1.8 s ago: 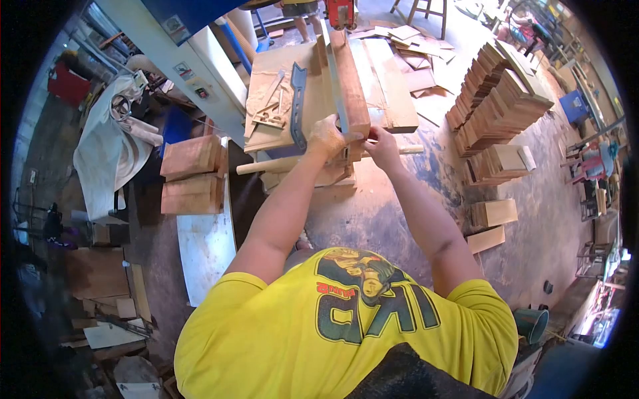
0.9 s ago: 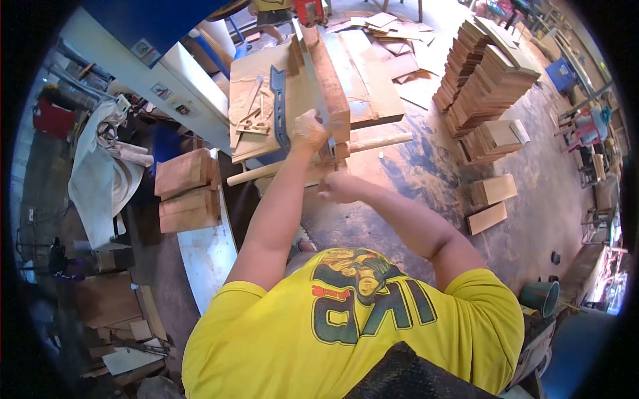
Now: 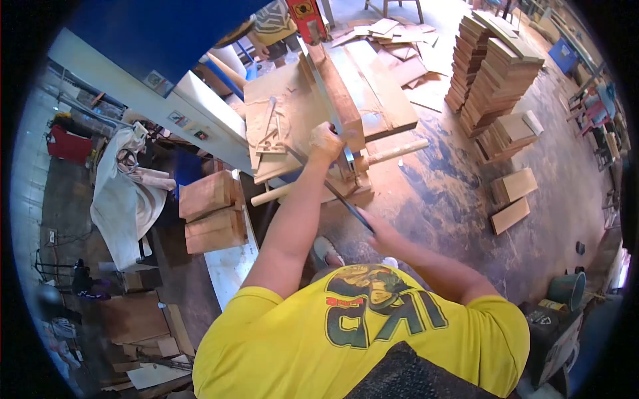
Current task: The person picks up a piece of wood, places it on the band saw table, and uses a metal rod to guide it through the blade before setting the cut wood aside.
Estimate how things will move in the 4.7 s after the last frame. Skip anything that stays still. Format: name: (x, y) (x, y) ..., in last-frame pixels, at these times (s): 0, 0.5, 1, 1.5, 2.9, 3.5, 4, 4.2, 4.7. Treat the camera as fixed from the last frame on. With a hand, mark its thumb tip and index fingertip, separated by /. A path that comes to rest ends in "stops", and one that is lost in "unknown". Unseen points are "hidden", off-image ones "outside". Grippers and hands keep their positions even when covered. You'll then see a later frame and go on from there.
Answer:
reddish-brown wood block: (337, 98) (343, 102) (340, 98) (339, 96) (337, 91) (336, 90) (334, 87) stops
long dark blue metal push bar: (329, 187) (398, 214) (384, 202) (381, 198) (377, 191) (375, 186) (372, 178) (371, 176) (369, 171)
left hand: (358, 132)/(338, 136) (356, 132)/(336, 135) (356, 129)/(336, 135) (355, 128)/(336, 134) (349, 127)/(334, 130) (350, 127)/(335, 131) (346, 130)/(335, 131) (344, 134)/(339, 134) (347, 139)/(344, 135)
right hand: (368, 234)/(361, 210) (424, 268)/(423, 251) (411, 258)/(409, 243) (407, 253)/(405, 238) (399, 240)/(398, 226) (397, 233)/(396, 217) (395, 227)/(393, 213) (393, 225)/(392, 212) (392, 218)/(391, 204)

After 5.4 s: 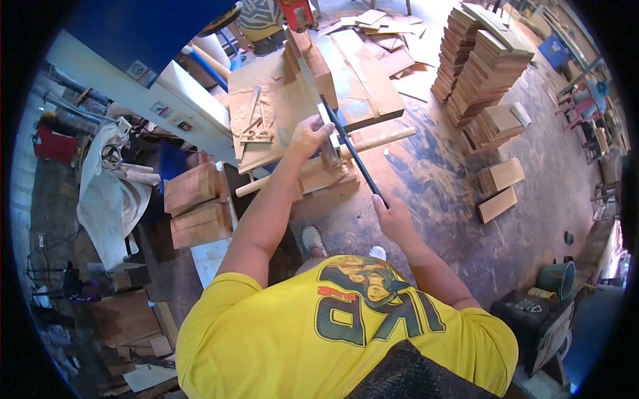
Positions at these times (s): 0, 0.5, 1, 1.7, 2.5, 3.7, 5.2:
reddish-brown wood block: (318, 69) (316, 68) (315, 64) (313, 62) (312, 60) (309, 57) (306, 53)
long dark blue metal push bar: (352, 150) (352, 147) (350, 143) (347, 136) (344, 131) (342, 125) (338, 115)
right hand: (376, 198)/(375, 184) (373, 193)/(372, 180) (371, 186)/(370, 174) (368, 181)/(367, 169) (364, 173)/(363, 163) (359, 163)/(356, 151) (352, 150)/(350, 139)

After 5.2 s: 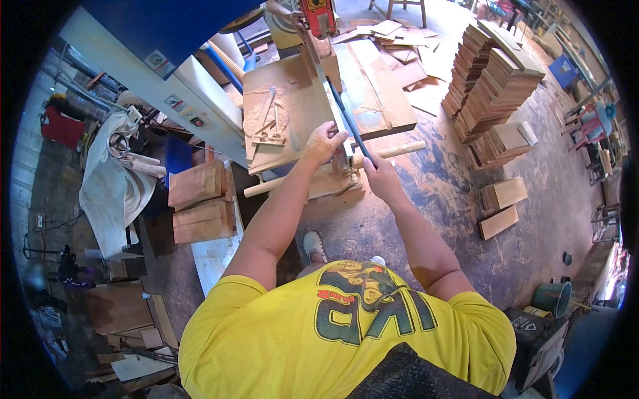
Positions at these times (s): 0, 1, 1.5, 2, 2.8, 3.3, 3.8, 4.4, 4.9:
long dark blue metal push bar: (351, 124) (356, 142) (296, 138) (294, 129) stops
thick tan wood block: (203, 221) (203, 221) (203, 221) (203, 221) (197, 224) (205, 229) (217, 252) (282, 181) (433, 181)
left hand: (347, 133)/(343, 127) (344, 148)/(340, 139) (266, 272)/(262, 266) (217, 239)/(222, 243) (225, 228)/(210, 237) (198, 237)/(210, 242) (205, 267)/(222, 263) (262, 216)/(268, 203) (386, 233)/(380, 195)
right hand: (365, 160)/(363, 149) (378, 210)/(377, 192) (305, 182)/(303, 165) (231, 255)/(219, 247) (252, 254)/(251, 242) (273, 258)/(271, 246) (258, 257)/(258, 243) (318, 266)/(324, 220) (447, 235)/(430, 211)

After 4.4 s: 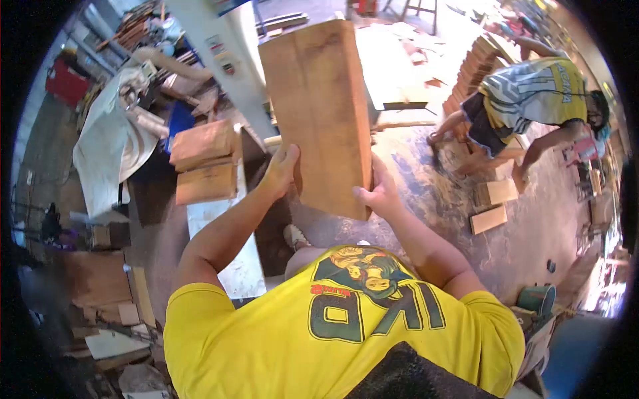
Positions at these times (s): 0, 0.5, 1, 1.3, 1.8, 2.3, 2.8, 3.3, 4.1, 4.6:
thick tan wood block: (319, 118) (452, 135) (443, 98) (459, 144) (478, 161) (431, 119) (392, 108) (387, 90) stops
left hand: (294, 149)/(299, 141) (419, 163)/(411, 135) (427, 106)/(421, 85) (446, 152)/(456, 130) (454, 168)/(475, 159) (399, 143)/(422, 125) (378, 113)/(365, 98) (395, 88)/(381, 84) (384, 85)/(362, 82) (389, 83)/(366, 83)
right hand: (353, 192)/(360, 152) (462, 185)/(444, 168) (460, 156)/(462, 132) (523, 191)/(486, 160) (517, 187)/(499, 175) (443, 165)/(450, 143) (394, 171)/(410, 133) (392, 147)/(404, 107) (401, 142)/(399, 98) (401, 139)/(396, 98)

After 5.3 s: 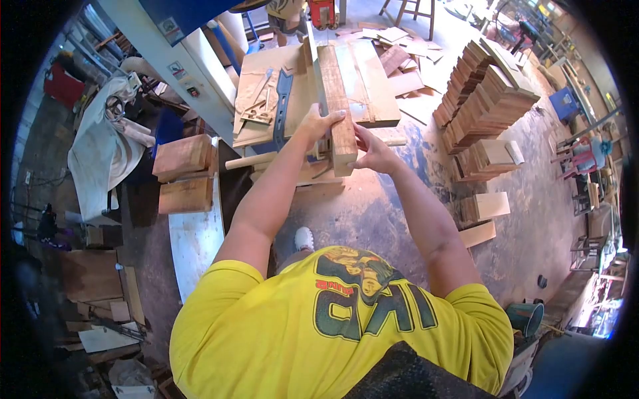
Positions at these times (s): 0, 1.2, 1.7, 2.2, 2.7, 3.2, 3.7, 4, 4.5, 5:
thick tan wood block: (337, 106) (337, 101) (336, 97) (335, 93) (335, 92) (336, 90) (334, 89) (333, 84) stops
left hand: (347, 113)/(324, 104) (342, 119)/(325, 106) (345, 164)/(327, 112) (348, 153)/(324, 113) (344, 148)/(321, 115) (347, 145)/(325, 116) (347, 138)/(323, 117) (348, 136)/(323, 114) (346, 133)/(324, 113) (344, 128)/(323, 104)

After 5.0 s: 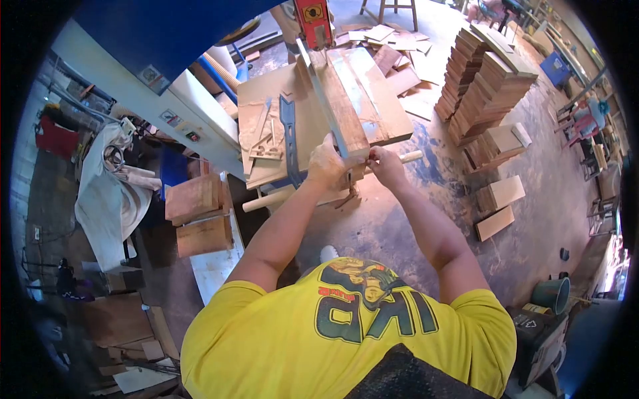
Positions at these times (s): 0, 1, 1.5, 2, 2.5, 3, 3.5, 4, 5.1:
long dark blue metal push bar: (290, 138) (291, 138) (363, 237) (387, 229) (383, 225) (382, 222) (379, 220) (380, 219) (376, 211)
left hand: (364, 159)/(336, 134) (361, 154)/(330, 135) (362, 151)/(337, 138) (359, 147)/(331, 133) (359, 146)/(334, 134) (357, 144)/(333, 135) (343, 145)/(331, 134) stops
right hand: (368, 161)/(366, 154) (290, 183)/(291, 174) (403, 288)/(393, 267) (406, 282)/(404, 265) (403, 277)/(402, 261) (402, 273)/(401, 259) (399, 269)/(397, 253) (397, 266)/(396, 251) (394, 257)/(393, 242)

